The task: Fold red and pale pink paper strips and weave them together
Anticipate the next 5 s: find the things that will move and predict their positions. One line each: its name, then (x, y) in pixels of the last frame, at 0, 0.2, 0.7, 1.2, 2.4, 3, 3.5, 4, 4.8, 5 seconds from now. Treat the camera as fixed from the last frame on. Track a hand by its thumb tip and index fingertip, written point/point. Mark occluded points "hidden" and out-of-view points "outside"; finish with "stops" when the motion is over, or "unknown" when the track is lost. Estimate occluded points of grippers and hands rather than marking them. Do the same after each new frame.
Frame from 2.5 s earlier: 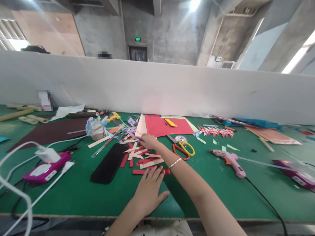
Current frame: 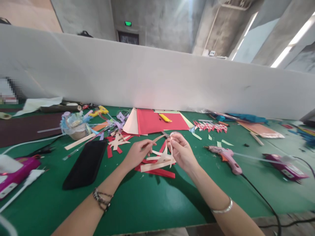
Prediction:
pale pink paper strip: (163, 136) (160, 133) (157, 135) (158, 132) (197, 116) (178, 131) (171, 141) (157, 138) (155, 153) (156, 160)
left hand: (145, 144)/(147, 146) (146, 141)/(148, 145) (152, 153)/(152, 148) (120, 136)/(120, 136) (106, 134)/(106, 133) (101, 126)/(104, 118) (160, 163)/(160, 142) (147, 143)/(153, 141) (153, 148)/(154, 151) (155, 149)/(154, 158)
right hand: (162, 142)/(163, 138) (157, 145)/(158, 142) (155, 147)/(156, 144) (165, 140)/(169, 140) (200, 129)/(206, 128) (186, 137)/(188, 136) (172, 144)/(175, 144) (151, 151)/(155, 149) (153, 150)/(155, 143) (152, 150)/(150, 144)

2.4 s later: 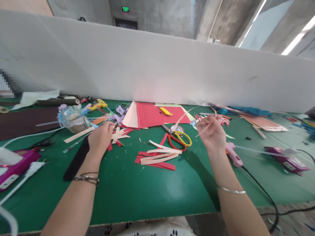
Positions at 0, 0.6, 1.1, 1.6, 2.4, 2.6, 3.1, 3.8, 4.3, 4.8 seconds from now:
pale pink paper strip: (199, 106) (178, 123) (170, 132) (156, 130) (155, 146) (155, 153) (161, 145) (157, 145) (156, 150) (156, 149)
left hand: (104, 126)/(105, 126) (97, 118)/(101, 109) (159, 156)/(160, 134) (146, 136)/(152, 134) (152, 141)/(154, 143) (154, 141)/(153, 150) (157, 150)/(151, 157) (149, 147)/(144, 150) (150, 148)/(143, 156) (150, 149)/(140, 157)
right hand: (202, 120)/(209, 119) (187, 129)/(189, 128) (172, 136)/(175, 136) (150, 143)/(154, 141) (152, 143)/(154, 135) (151, 142)/(149, 136) (157, 136)/(158, 138) (159, 138)/(158, 137) (152, 148)/(151, 150) (150, 149)/(149, 150)

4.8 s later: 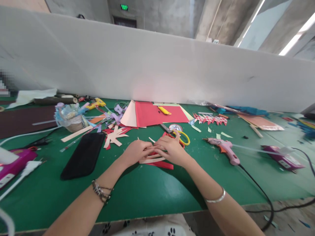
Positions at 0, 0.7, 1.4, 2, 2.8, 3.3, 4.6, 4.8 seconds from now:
pale pink paper strip: (155, 160) (155, 160) (155, 160) (155, 160) (155, 160) (155, 160) (163, 154) (160, 153)
pale pink paper strip: (154, 148) (155, 145) (156, 144) (158, 142) (159, 132) (158, 132) (158, 131) (151, 138)
left hand: (148, 148)/(138, 156) (147, 145)/(145, 148) (146, 144)/(145, 146) (142, 140)/(141, 142) (133, 133)/(133, 138) (132, 132)/(131, 136) (141, 167)/(144, 157) (137, 162)/(135, 160)
right hand: (148, 147)/(147, 149) (148, 144)/(148, 150) (150, 143)/(149, 149) (153, 145)/(152, 147) (167, 130)/(167, 134) (168, 129)/(171, 135) (161, 127)/(160, 133) (160, 133)/(159, 130)

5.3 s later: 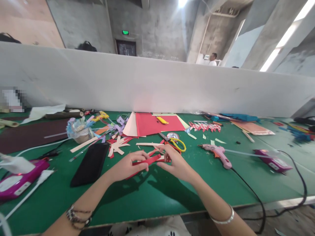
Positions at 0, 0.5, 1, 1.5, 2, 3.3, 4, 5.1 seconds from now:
pale pink paper strip: (153, 153) (148, 153) (133, 146) stops
pale pink paper strip: (149, 144) (149, 144) (149, 144) (147, 140) (144, 139) (154, 144) (151, 147) (156, 157)
red paper strip: (149, 161) (169, 157) (166, 157) (151, 161) (157, 166) (147, 178) (132, 173) (141, 173)
red paper strip: hidden (141, 157) (149, 148) (145, 150) (140, 153) stops
left hand: (140, 164)/(139, 172) (152, 180)/(158, 165) (143, 166)/(145, 154) (141, 150)/(143, 151) (137, 158)/(139, 157) (127, 163)/(126, 167) (126, 174)/(125, 175) (127, 172)/(127, 175)
right hand: (150, 163)/(146, 150) (167, 135)/(161, 139) (162, 145)/(160, 145) (147, 140)/(144, 137) (145, 141)/(144, 140) (148, 150)/(146, 151) (154, 148)/(151, 149) (147, 162)/(145, 164)

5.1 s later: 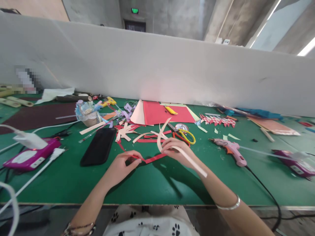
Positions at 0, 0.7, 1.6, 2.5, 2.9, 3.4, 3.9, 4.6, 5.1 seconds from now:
pale pink paper strip: (167, 146) (177, 133) (176, 135) (179, 145) (178, 147) (170, 149) (165, 150) (160, 163) (162, 163)
red paper strip: (148, 161) (152, 152) (157, 147) (153, 141) (155, 141) (155, 150) (159, 147) (155, 148) (155, 142)
left hand: (133, 159)/(132, 161) (135, 153)/(136, 156) (143, 147)/(143, 148) (141, 139)/(136, 143) (143, 141)/(141, 148) (141, 148)/(137, 154) (144, 150)/(142, 155) (150, 151)/(149, 150) (146, 143)/(150, 138)
right hand: (155, 150)/(153, 152) (158, 145)/(158, 146) (173, 128)/(170, 130) (163, 137)/(162, 136) (161, 138)/(160, 140) (160, 139)/(160, 143) (157, 141)/(157, 143) (152, 147)/(146, 146) (151, 149)/(145, 151)

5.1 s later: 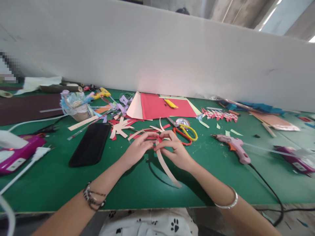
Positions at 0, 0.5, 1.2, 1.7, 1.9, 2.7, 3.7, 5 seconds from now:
pale pink paper strip: (164, 165) (159, 170) (156, 171) (162, 170) (161, 172) (163, 177) (167, 165) (171, 172)
red paper strip: (156, 140) (154, 142) (157, 148) (157, 150) (157, 150) (156, 145) (155, 144) (164, 151)
left hand: (146, 142)/(150, 136) (147, 141)/(146, 135) (147, 142)/(146, 131) (146, 141)/(144, 128) (147, 143)/(145, 127) (147, 145)/(147, 131) (145, 142)/(142, 131) (150, 167)/(152, 157)
right hand: (151, 148)/(145, 151) (148, 154)/(142, 156) (155, 142)/(150, 142) (157, 140)/(154, 141) (158, 142)/(154, 142) (154, 142)/(154, 145) (153, 148)/(158, 154) (155, 148)/(154, 154)

